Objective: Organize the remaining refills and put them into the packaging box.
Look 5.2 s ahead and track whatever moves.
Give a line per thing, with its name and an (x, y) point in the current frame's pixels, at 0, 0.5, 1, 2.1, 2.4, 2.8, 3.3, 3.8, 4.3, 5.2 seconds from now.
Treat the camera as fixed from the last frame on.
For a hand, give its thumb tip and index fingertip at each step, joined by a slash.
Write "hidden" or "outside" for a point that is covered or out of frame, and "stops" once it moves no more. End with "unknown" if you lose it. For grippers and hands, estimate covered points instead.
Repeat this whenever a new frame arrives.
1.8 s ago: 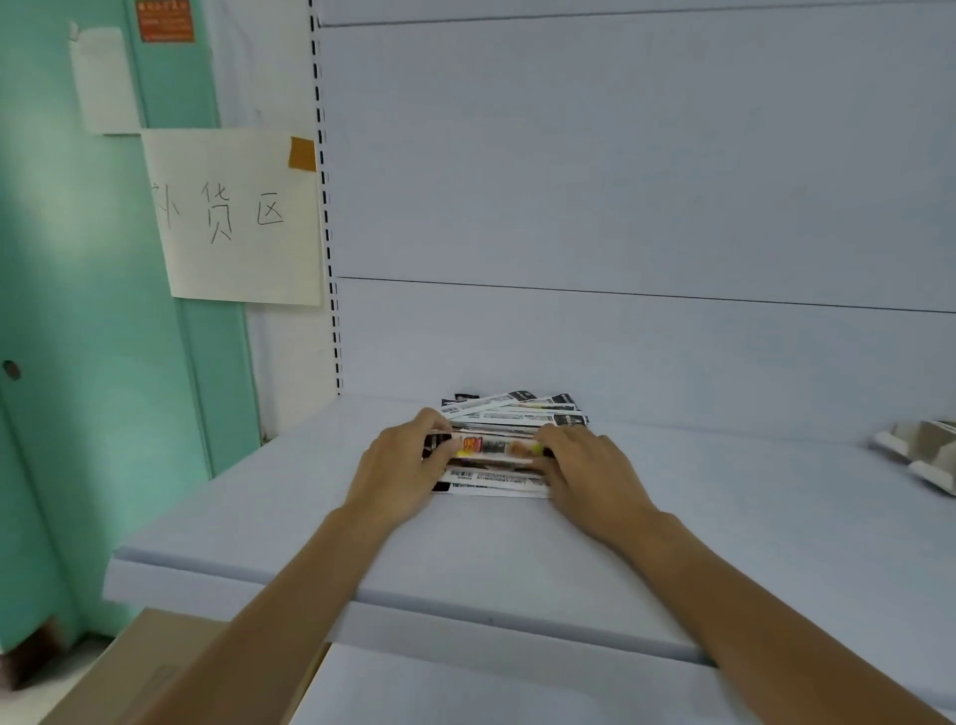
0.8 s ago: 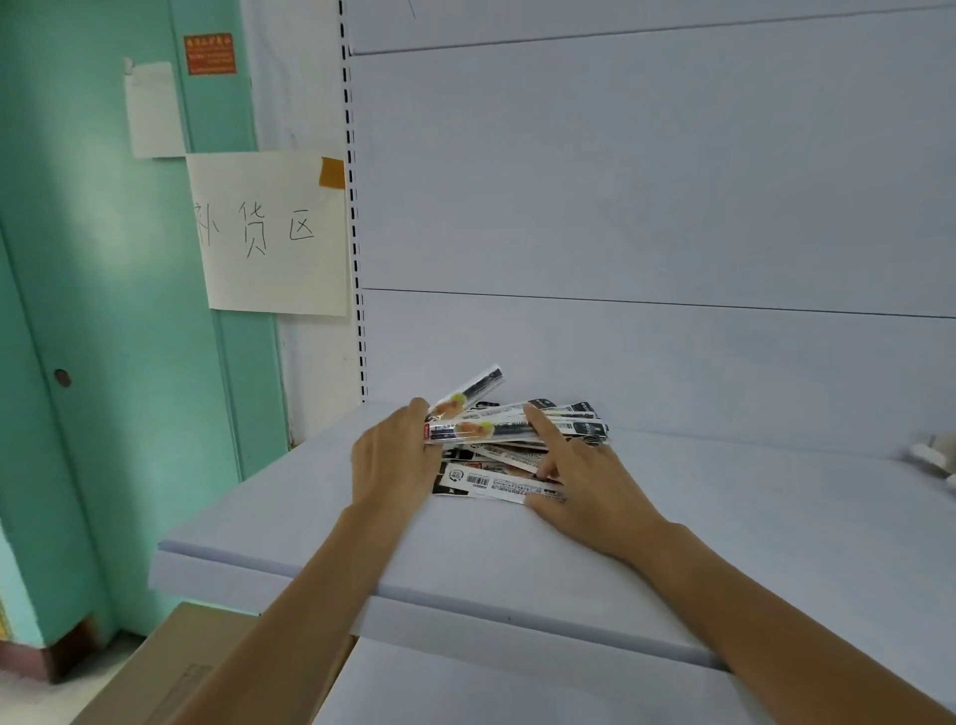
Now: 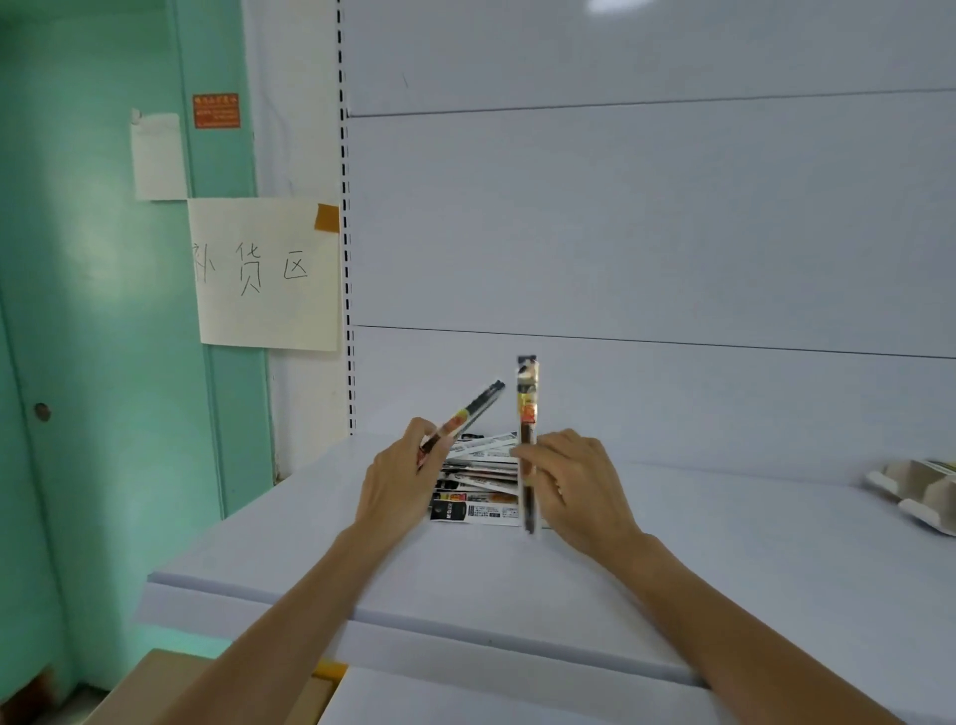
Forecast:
first bunch of packaged pen refills: (500, 426) (502, 479) (524, 500) outside outside outside outside outside outside outside
yellow and white M&G refill box: (937, 511) (937, 511) (937, 511) (937, 511) outside outside outside outside outside outside
left hand: (447, 430)/(438, 438) (492, 508)/(481, 492) (475, 495)/(449, 435) outside outside outside outside outside outside/(928, 543) outside
right hand: (534, 463)/(513, 458) (491, 464)/(514, 452) (562, 509)/(574, 502) outside outside outside outside outside outside outside

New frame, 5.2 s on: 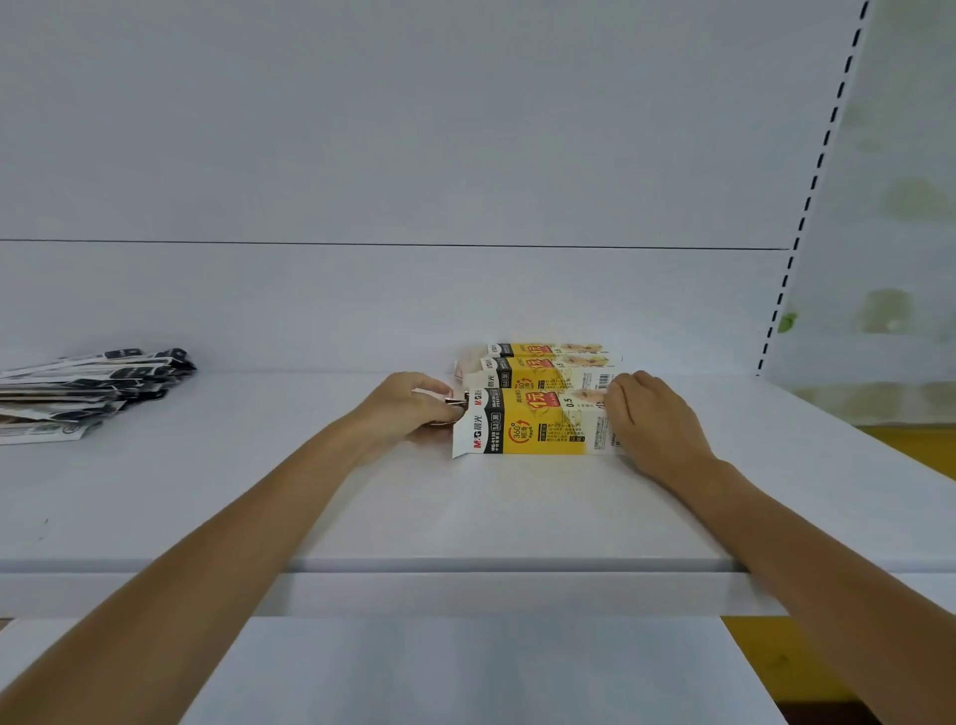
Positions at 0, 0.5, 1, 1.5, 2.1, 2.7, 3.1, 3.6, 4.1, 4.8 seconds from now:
yellow and white M&G refill box: (539, 422) (535, 424) (536, 422) (535, 424) (532, 423) (543, 424) (549, 421) (552, 420) (611, 400) (611, 400)
left hand: (461, 411)/(456, 395) (476, 406)/(475, 394) (468, 417)/(481, 405) (467, 398)/(465, 401) (461, 387)/(465, 396) (463, 399)/(475, 413) (489, 423)/(501, 420) (478, 430)/(487, 409) (98, 441)/(103, 422) outside
right hand: (644, 430)/(631, 418) (641, 430)/(630, 420) (612, 388)/(616, 405) (624, 404)/(624, 410) (622, 393)/(623, 406) (632, 384)/(628, 400) (633, 386)/(633, 406) (640, 388)/(641, 410) (209, 327)/(183, 262) outside

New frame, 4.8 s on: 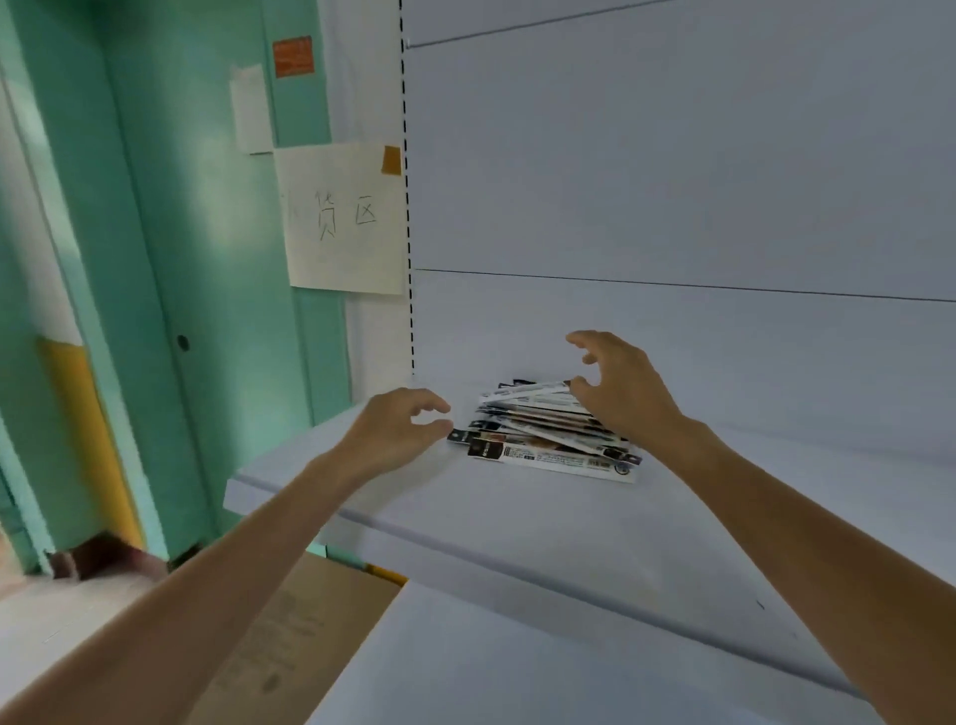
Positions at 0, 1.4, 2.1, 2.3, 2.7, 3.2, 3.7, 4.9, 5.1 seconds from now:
second bunch of packaged pen refills: (553, 459) (517, 446) (474, 466) (472, 459) (476, 464) (479, 454) (495, 445) outside outside
left hand: (452, 419)/(454, 408) (455, 448)/(460, 431) (432, 461)/(444, 458) (410, 420)/(402, 430) (451, 458)/(454, 456) (463, 448)/(455, 445) (500, 449)/(482, 436) outside outside
right hand: (574, 379)/(564, 337) (582, 408)/(557, 390) (453, 450)/(484, 454) (451, 470)/(473, 455) (469, 474)/(470, 445) (481, 472)/(490, 452) (548, 381)/(540, 424) outside outside

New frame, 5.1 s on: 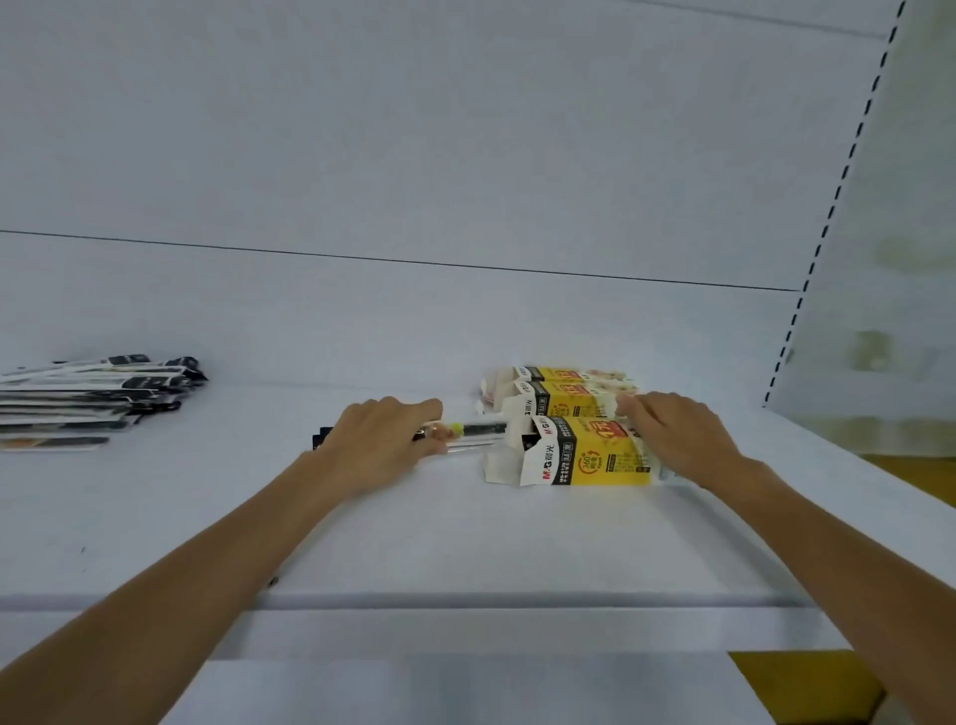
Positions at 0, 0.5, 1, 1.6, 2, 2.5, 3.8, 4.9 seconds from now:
second bunch of packaged pen refills: (418, 437) (441, 431) (452, 437) (494, 437) (488, 437) (496, 428) hidden hidden
yellow and white M&G refill box: (600, 451) (575, 454) (565, 451) (558, 460) (552, 457) (539, 450) (537, 448) (537, 441)
left hand: (448, 433)/(424, 426) (468, 430)/(447, 423) (477, 422)/(463, 425) (504, 430)/(513, 429) (474, 439)/(460, 439) (511, 429)/(514, 418) (484, 422)/(495, 411) (528, 445)/(518, 389)
right hand: (625, 397)/(632, 431) (617, 392)/(633, 434) (626, 390)/(621, 404) (612, 389)/(633, 438) (618, 384)/(635, 433) (610, 383)/(613, 424) (638, 406)/(647, 438) (560, 391)/(545, 369)

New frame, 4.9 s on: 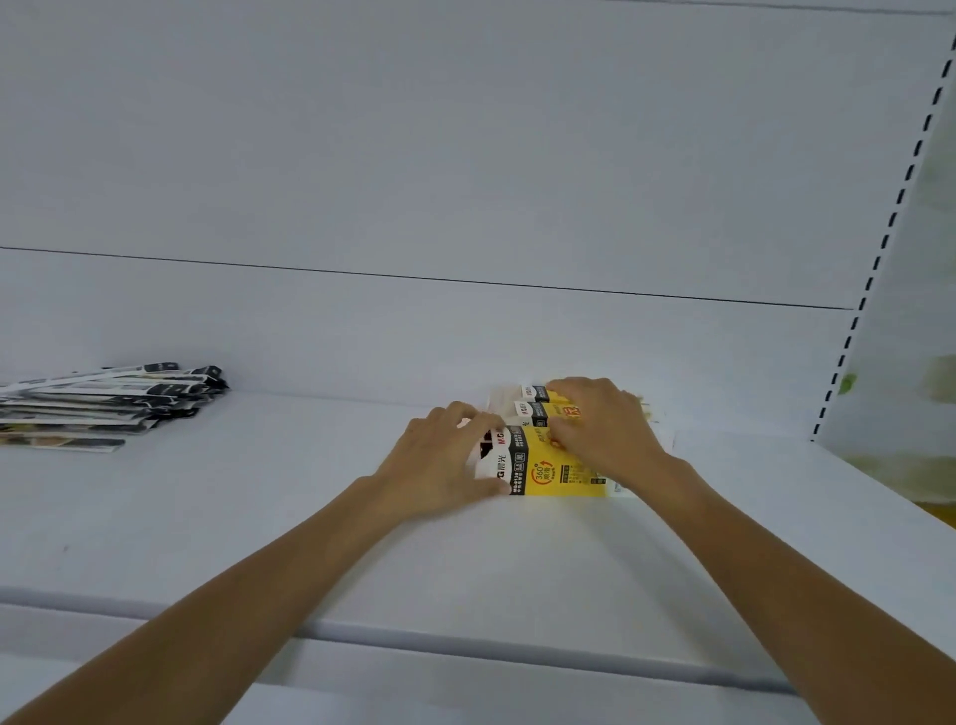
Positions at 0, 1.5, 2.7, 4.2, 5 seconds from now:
third bunch of packaged pen refills: hidden (45, 428) (31, 422) (10, 430) (3, 426)
left hand: (511, 471)/(508, 410) outside outside outside outside
right hand: (554, 415)/(542, 390) (91, 402)/(94, 406) (51, 440)/(46, 420) outside/(18, 386) outside

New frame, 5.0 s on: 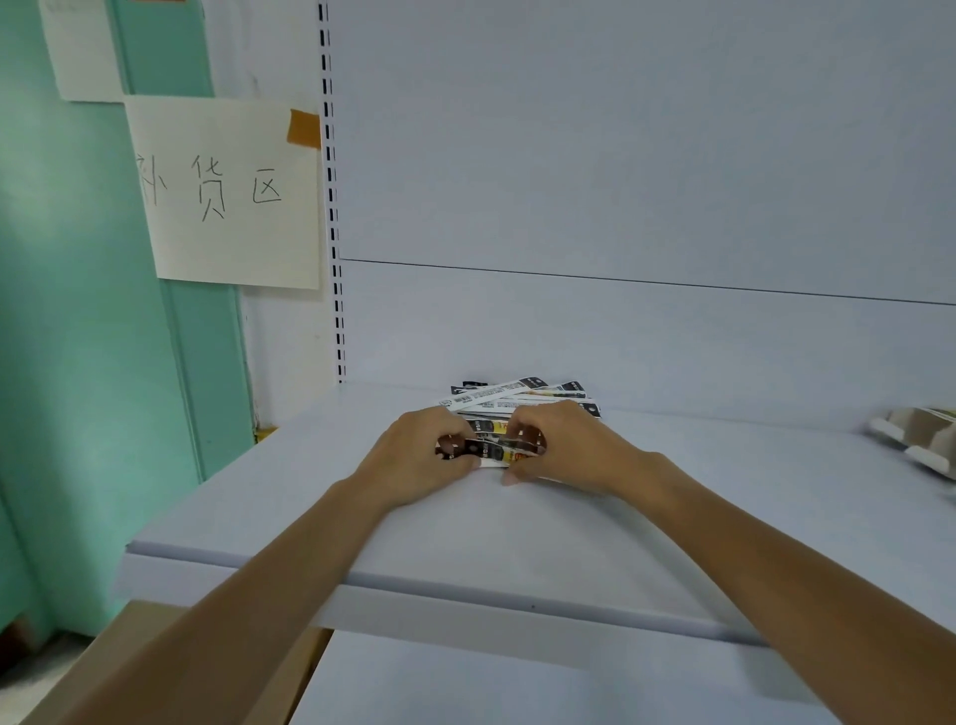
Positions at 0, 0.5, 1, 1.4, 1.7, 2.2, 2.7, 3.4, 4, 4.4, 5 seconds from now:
third bunch of packaged pen refills: (508, 448) (552, 474) (526, 457) (530, 446) (542, 459) (633, 452) (927, 437) (903, 459) outside outside outside
yellow M&G refill box with red emblem: (934, 444) (934, 444) (934, 444) (934, 444) (934, 444) (934, 444) (934, 444) (951, 441) outside outside outside
left hand: (478, 458)/(478, 443) (496, 457)/(478, 455) (533, 463)/(522, 420) (509, 475)/(503, 474) (561, 472)/(553, 443) (691, 454)/(654, 431) outside/(929, 446) (935, 444)/(900, 474) outside outside outside
right hand: (496, 477)/(507, 442) (512, 494)/(507, 439) (520, 484)/(533, 428) (603, 411)/(593, 409) (608, 423)/(607, 438) (713, 399)/(733, 455) outside outside outside outside outside

